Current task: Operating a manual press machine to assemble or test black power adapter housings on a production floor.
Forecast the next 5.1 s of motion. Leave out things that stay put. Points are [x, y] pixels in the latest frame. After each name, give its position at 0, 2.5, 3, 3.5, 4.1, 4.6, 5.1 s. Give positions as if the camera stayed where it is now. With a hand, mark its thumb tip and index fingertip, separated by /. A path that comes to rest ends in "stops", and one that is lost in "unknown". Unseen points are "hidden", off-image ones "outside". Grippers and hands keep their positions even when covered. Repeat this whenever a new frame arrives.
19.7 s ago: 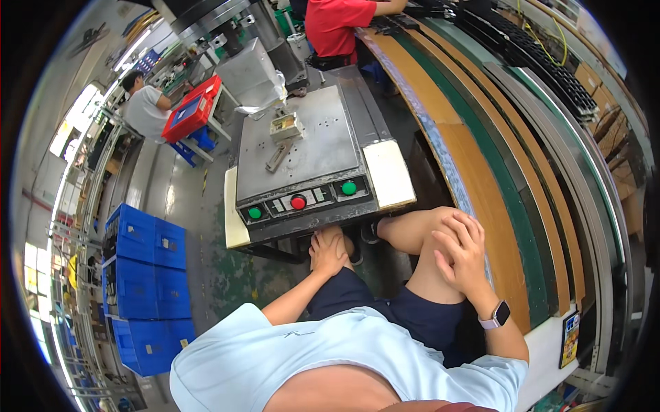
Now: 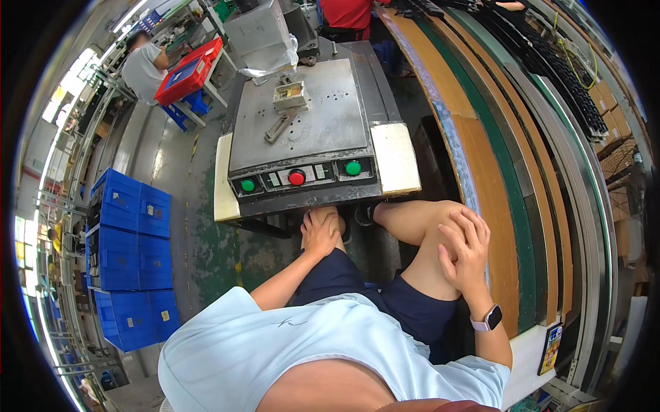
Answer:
black power adapter with cord: hidden hidden hidden [560, 242] [560, 242] [556, 216] [370, 72]

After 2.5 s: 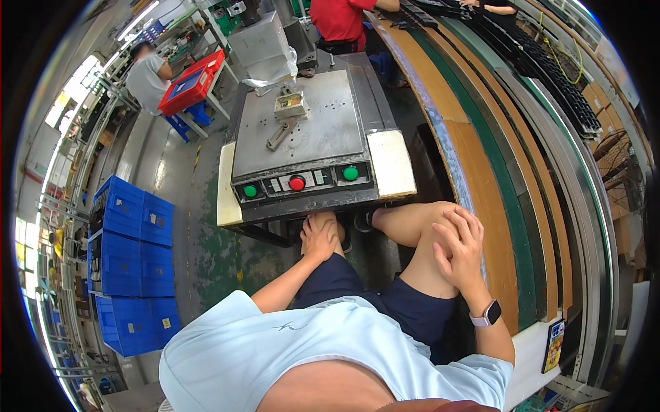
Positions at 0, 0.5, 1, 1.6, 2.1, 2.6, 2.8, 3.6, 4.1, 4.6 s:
black power adapter with cord: hidden hidden [554, 234] [554, 234] [551, 212] [364, 81] [303, 93] [287, 98] [291, 99] hidden
black power adapter with cord: hidden hidden [541, 194] [541, 194] [541, 194] [541, 194] [541, 194] [541, 194] [540, 185] [539, 179]

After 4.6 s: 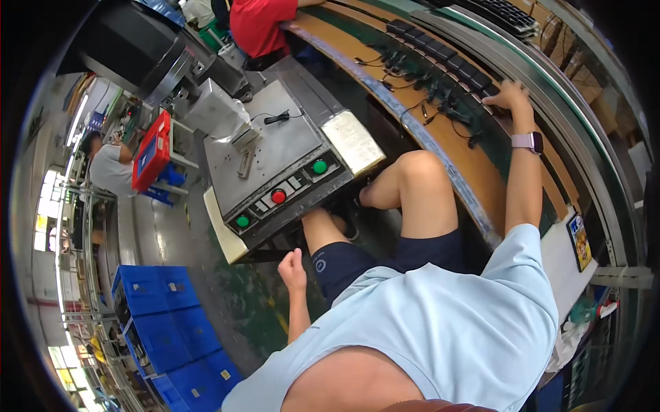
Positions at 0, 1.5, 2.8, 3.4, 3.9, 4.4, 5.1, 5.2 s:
black power adapter with cord: hidden [242, 227] [562, 99] hidden hidden hidden hidden hidden
black power adapter with cord: [491, 94] [233, 132] hidden [236, 133] [221, 163] [251, 234] [463, 21] [490, 28]
black power adapter with cord: [480, 81] [480, 81] [480, 81] [485, 23] [272, 94] [235, 133] stops
left hand: [297, 250]/[295, 266] [235, 229]/[232, 215] [310, 230]/[322, 225] [233, 156]/[221, 151] [214, 171]/[210, 154] [255, 229]/[243, 225] [294, 207]/[298, 188] [300, 211]/[307, 196]
right hand: [487, 105]/[507, 88] [247, 131]/[229, 122] [552, 92]/[561, 91] [480, 37]/[479, 5] [281, 102]/[273, 86] [290, 145]/[252, 132] [457, 45]/[456, 30] [488, 46]/[491, 34]

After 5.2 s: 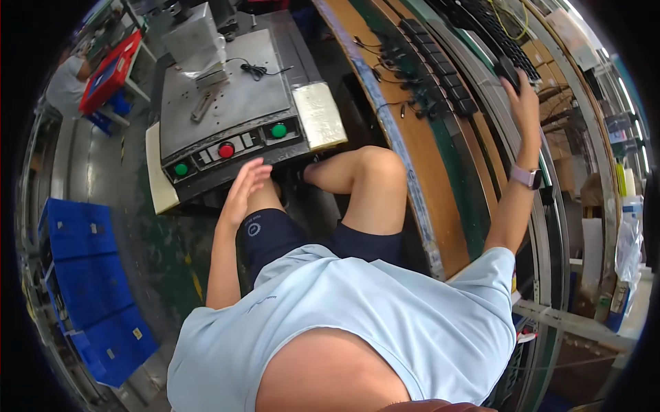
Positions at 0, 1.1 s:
black power adapter with cord: [507, 73] [531, 173]
black power adapter with cord: [465, 106] [521, 104]
left hand: [251, 172]/[261, 158] [295, 183]/[302, 171]
right hand: [496, 86]/[504, 77] [504, 100]/[525, 83]

